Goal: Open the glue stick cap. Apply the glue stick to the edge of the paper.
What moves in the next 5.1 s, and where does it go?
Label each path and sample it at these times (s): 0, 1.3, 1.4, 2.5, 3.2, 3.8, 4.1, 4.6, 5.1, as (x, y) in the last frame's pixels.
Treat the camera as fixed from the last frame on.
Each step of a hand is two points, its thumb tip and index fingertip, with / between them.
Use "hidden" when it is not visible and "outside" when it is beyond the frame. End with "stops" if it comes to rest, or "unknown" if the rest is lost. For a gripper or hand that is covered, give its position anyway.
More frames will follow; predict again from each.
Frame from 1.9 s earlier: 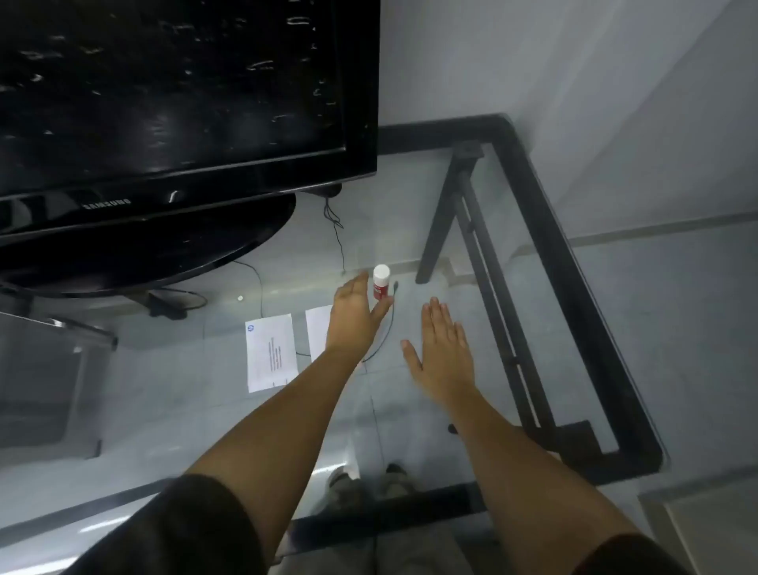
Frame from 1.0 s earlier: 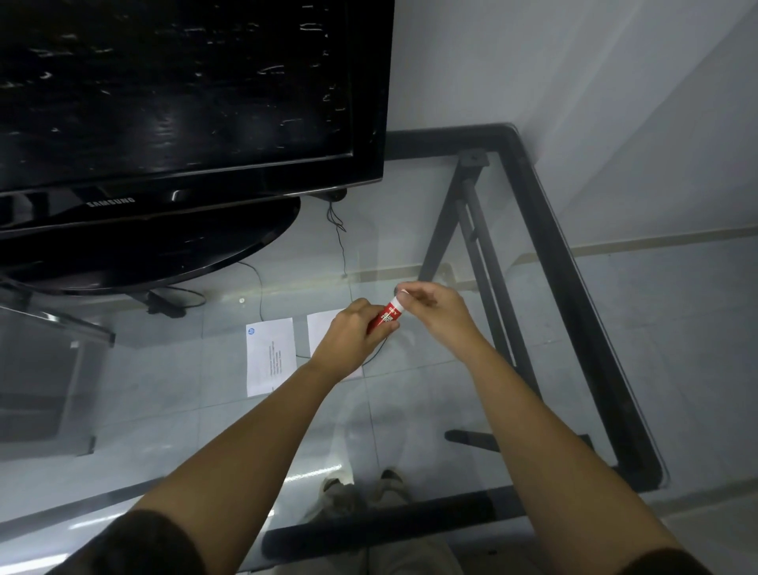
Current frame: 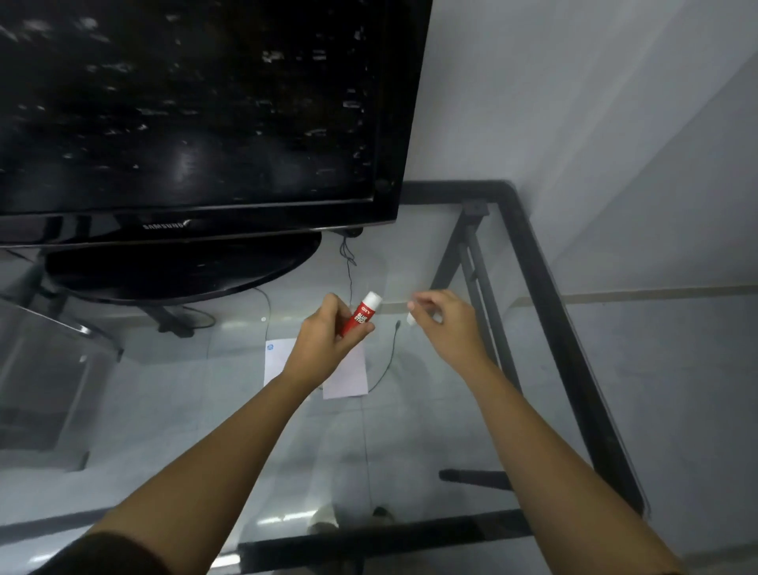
red and white glue stick: (360, 315) (347, 308) (343, 309) (348, 305) (345, 298) (340, 291) (315, 311) (306, 343) (300, 338)
left hand: (372, 326)/(348, 321) (329, 342)/(315, 335) (330, 344)/(311, 329) (317, 334)/(322, 317) (320, 336)/(303, 322) (332, 326)/(321, 292) (311, 337)/(303, 316) (301, 361)/(297, 345) (298, 330)/(297, 333)
right hand: (407, 306)/(410, 296) (349, 295)/(347, 289) (344, 295)/(344, 288) (349, 290)/(353, 280) (341, 286)/(342, 277) (337, 280)/(341, 266) (351, 324)/(370, 289) (354, 378)/(360, 341) (353, 384)/(361, 343)

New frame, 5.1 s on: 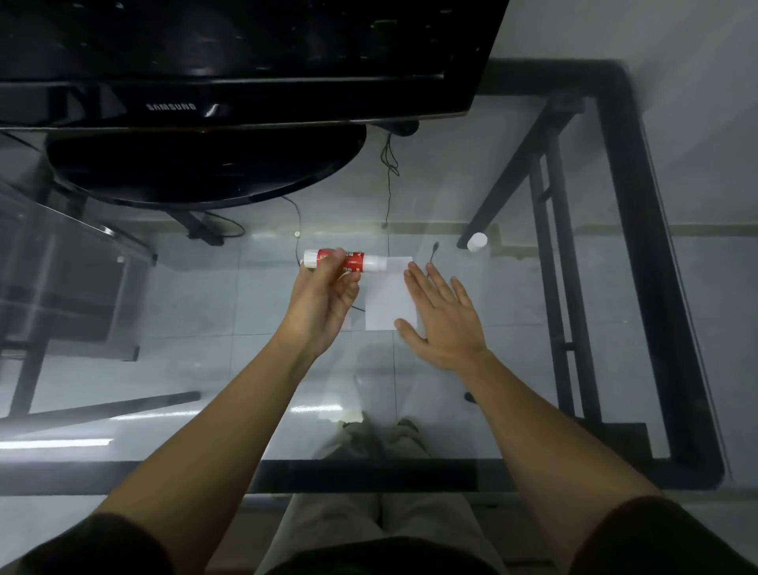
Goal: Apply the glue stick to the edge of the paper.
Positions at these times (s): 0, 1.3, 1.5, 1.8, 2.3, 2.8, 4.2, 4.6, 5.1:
red and white glue stick: (342, 261) (382, 284) (375, 245) (386, 308) (384, 291) (393, 296) (404, 241) (393, 281) (386, 299)
left hand: (341, 251)/(339, 254) (392, 294)/(385, 281) (386, 263)/(379, 250) (397, 323)/(393, 308) (394, 309)/(390, 295) (401, 313)/(396, 302) (414, 256)/(404, 243) (404, 298)/(398, 283) (394, 310)/(389, 293)
right hand: (400, 317)/(411, 270) (406, 315)/(411, 271) (406, 314)/(411, 270) (407, 317)/(410, 268) (406, 321)/(412, 266) (404, 320)/(423, 261) (405, 319)/(425, 260) (405, 319)/(425, 260) (404, 320)/(415, 264)

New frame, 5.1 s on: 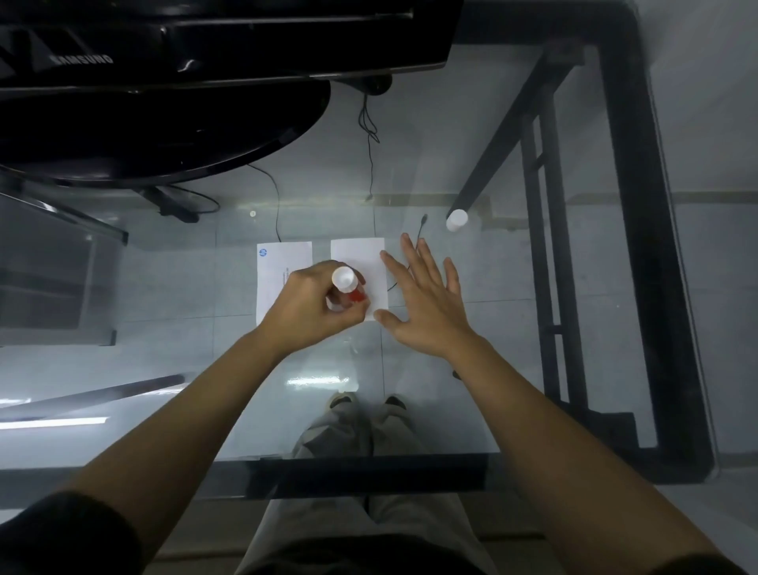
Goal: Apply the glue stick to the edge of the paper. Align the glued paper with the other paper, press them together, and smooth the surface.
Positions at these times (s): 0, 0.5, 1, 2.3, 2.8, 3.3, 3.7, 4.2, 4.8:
red and white glue stick: (351, 287) (336, 287) (323, 215) (420, 172) stops
blank white paper: (359, 279) (359, 279) (359, 279) (359, 279) (359, 279) (359, 279) (360, 280) (365, 271) (436, 255)
printed paper with blue logo: (284, 283) (284, 283) (284, 283) (284, 283) (284, 283) (284, 283) (284, 283) (284, 283) (341, 281)
left hand: (361, 299)/(356, 280) (350, 306)/(347, 288) (339, 236)/(333, 221) (421, 192)/(418, 150) (359, 270)/(343, 234) (361, 268)/(345, 234) (344, 245)/(333, 220) (329, 239)/(329, 230) (328, 292)/(329, 276)
right hand: (375, 308)/(386, 245) (376, 308)/(385, 246) (377, 309)/(386, 247) (375, 308)/(386, 246) (374, 308)/(385, 246) (374, 307)/(385, 245) (373, 305)/(398, 237) (386, 272)/(393, 261) (443, 261)/(455, 246)

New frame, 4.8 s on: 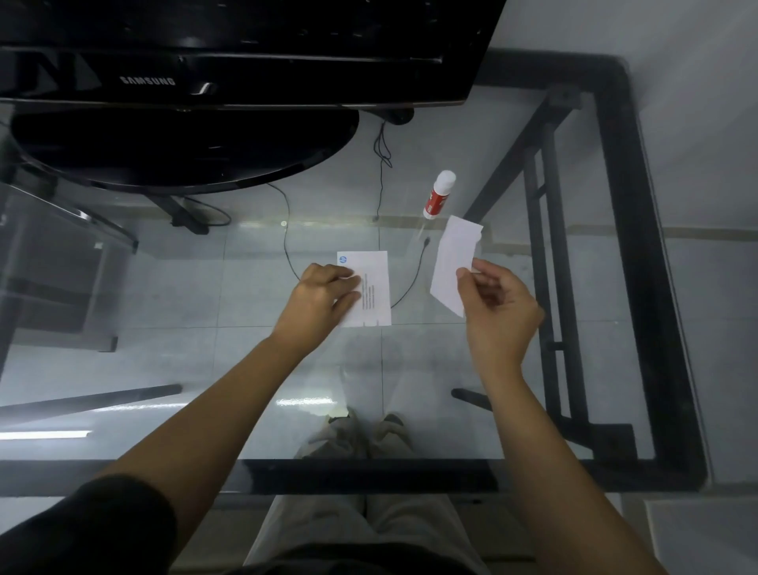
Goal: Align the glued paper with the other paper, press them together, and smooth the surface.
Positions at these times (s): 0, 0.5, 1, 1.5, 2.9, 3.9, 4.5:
blank white paper: (456, 266) (435, 273) (387, 301) (379, 290) stops
left hand: (350, 298)/(352, 284) (362, 258)/(370, 261) (367, 269)/(372, 276) (358, 267)/(339, 249) (357, 262)/(333, 246) (364, 264)/(329, 255) (360, 326)/(329, 317)
right hand: (463, 271)/(475, 257) (438, 291)/(441, 280) (400, 270)/(410, 260) (397, 262)/(401, 265) (395, 264)/(400, 272) (393, 293)/(385, 255) (393, 292)/(385, 255)

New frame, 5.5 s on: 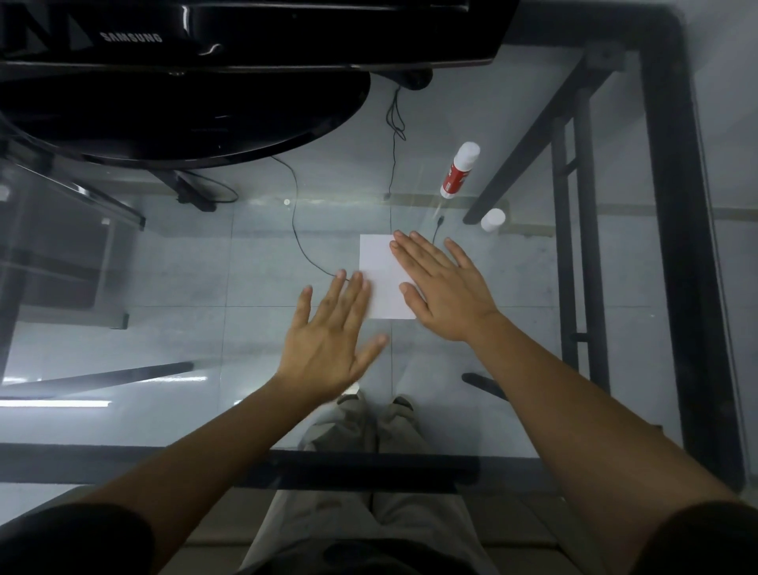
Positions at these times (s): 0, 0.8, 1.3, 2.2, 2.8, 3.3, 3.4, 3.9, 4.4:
left hand: (382, 329)/(361, 273) (369, 279)/(364, 239) (369, 280)/(363, 238) (369, 280)/(363, 239) (369, 281)/(364, 240) (373, 280)/(366, 237) (374, 293)/(375, 248) (372, 271)/(371, 228) (390, 250)/(363, 204)
right hand: (406, 280)/(399, 239) (406, 288)/(413, 242) (397, 321)/(402, 273) (400, 294)/(404, 246) (410, 275)/(411, 230) (400, 295)/(411, 233) (399, 300)/(410, 234) (399, 301)/(411, 232) (435, 288)/(457, 240)

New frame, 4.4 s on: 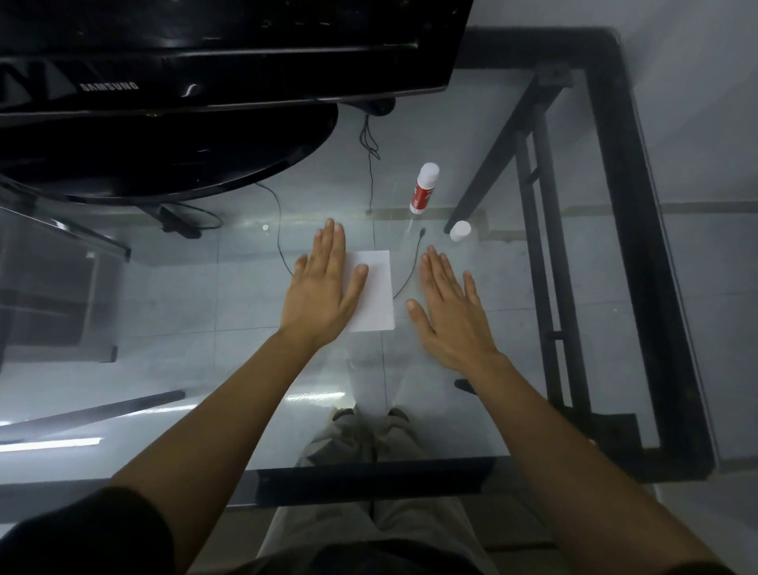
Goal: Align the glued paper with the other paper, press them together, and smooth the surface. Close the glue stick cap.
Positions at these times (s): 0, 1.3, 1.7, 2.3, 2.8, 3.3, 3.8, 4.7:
red and white glue stick: (423, 191) (392, 171) (377, 161) (386, 137) (376, 145) (403, 139) (379, 140) (352, 126)
white glue stick cap: (459, 230) (459, 230) (459, 230) (459, 230) (459, 230) (459, 230) (459, 230) (450, 76)
left hand: (364, 266)/(337, 225) (378, 216)/(362, 203) (318, 191)/(339, 192) (321, 143)/(368, 197) (318, 160)/(297, 245) (343, 162)/(353, 178) (371, 197)/(344, 171) (353, 171)/(328, 154)
right hand: (410, 298)/(428, 252) (391, 158)/(382, 168) (389, 139)/(374, 147) (399, 106)/(397, 102) (390, 120)/(389, 113) (427, 101)/(411, 132) (419, 125)/(410, 130) (447, 82)/(456, 51)

